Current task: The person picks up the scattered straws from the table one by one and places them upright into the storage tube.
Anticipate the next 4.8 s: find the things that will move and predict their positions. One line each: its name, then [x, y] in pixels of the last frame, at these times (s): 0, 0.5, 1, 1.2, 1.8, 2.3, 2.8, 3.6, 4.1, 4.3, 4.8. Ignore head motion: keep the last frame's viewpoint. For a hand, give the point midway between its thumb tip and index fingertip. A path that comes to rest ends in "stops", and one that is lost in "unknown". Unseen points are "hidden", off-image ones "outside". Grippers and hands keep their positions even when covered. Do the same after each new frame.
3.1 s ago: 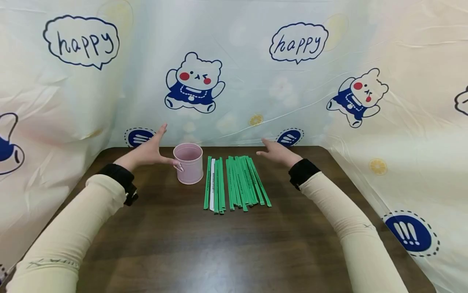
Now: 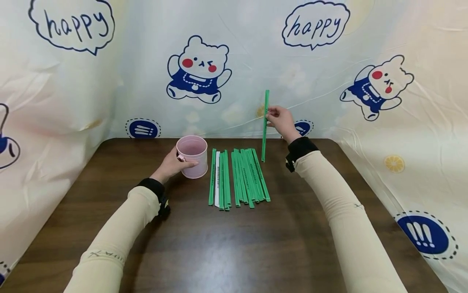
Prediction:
green paper-wrapped straw: [265, 126] [250, 113] [227, 105] [215, 104] [201, 126] [202, 133] [202, 134] [196, 133] stops
right hand: [260, 112] [244, 99] [221, 90] [210, 89] [195, 115] [196, 128] [198, 130] [251, 145] [252, 165] stops

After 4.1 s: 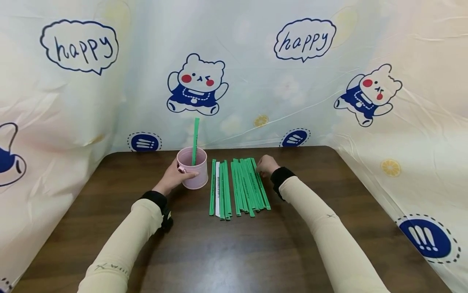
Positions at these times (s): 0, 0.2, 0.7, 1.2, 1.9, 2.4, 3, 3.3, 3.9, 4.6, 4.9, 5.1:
green paper-wrapped straw: [261, 184] [262, 184] [263, 184] [263, 184] [268, 156] [265, 124] [241, 106] [224, 108] [196, 123] [197, 138] [198, 141] [198, 142]
right hand: [251, 173] [251, 173] [250, 173] [249, 171] [257, 143] [259, 113] [236, 97] [217, 99] [190, 112] [192, 131] [193, 136] [190, 137]

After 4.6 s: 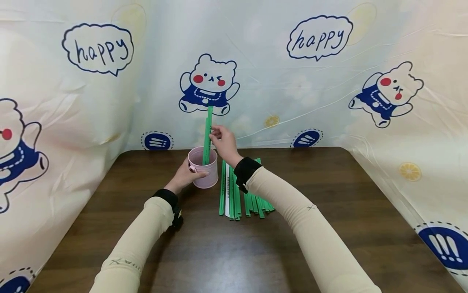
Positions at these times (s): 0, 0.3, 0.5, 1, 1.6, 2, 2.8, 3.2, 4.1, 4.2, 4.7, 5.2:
green paper-wrapped straw: [267, 184] [267, 184] [267, 184] [267, 184] [267, 184] [267, 184] [267, 184] [268, 184] [274, 163] [273, 156] [272, 130] [259, 109]
right hand: [203, 131] [204, 136] [201, 137] [204, 141] [213, 140] [238, 141] [261, 172] [260, 172] [266, 150] [266, 144] [267, 119] [255, 101]

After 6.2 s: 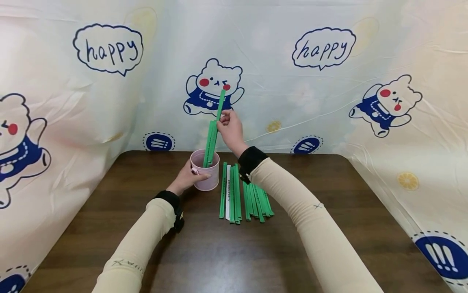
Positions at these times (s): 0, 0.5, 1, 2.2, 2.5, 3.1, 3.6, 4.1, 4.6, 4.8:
green paper-wrapped straw: [216, 126] [214, 140] [214, 144] stops
green paper-wrapped straw: hidden hidden hidden [266, 189] [266, 189] [266, 189] [268, 189] [274, 166] [267, 126] [255, 117]
right hand: [213, 117] [209, 135] [209, 143] [249, 148] [255, 166] [257, 179] [259, 178] [267, 153] [262, 115] [251, 107]

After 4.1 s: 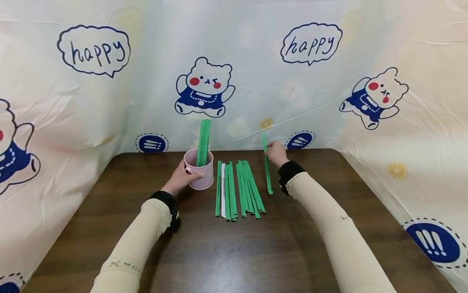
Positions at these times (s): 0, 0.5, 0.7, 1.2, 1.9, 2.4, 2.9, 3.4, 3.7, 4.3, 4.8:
green paper-wrapped straw: [267, 163] [258, 123] [246, 115] [214, 115] [207, 140] [208, 144] stops
right hand: [260, 150] [253, 112] [242, 105] [210, 105] [201, 135] [203, 142] [204, 143] [231, 153] [244, 168] [248, 174] [248, 175]

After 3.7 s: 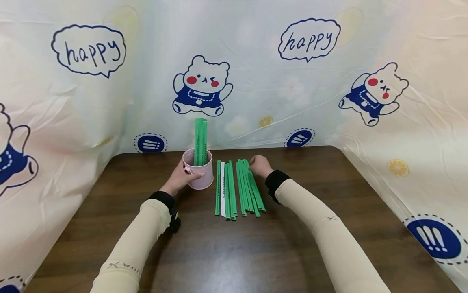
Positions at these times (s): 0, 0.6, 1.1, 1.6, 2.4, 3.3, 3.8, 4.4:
green paper-wrapped straw: [257, 186] [257, 185] [258, 186] [260, 177] [243, 123] [211, 134] [210, 141] [208, 144]
right hand: [243, 166] [247, 173] [247, 174] [250, 164] [238, 112] [205, 127] [204, 138] [200, 143]

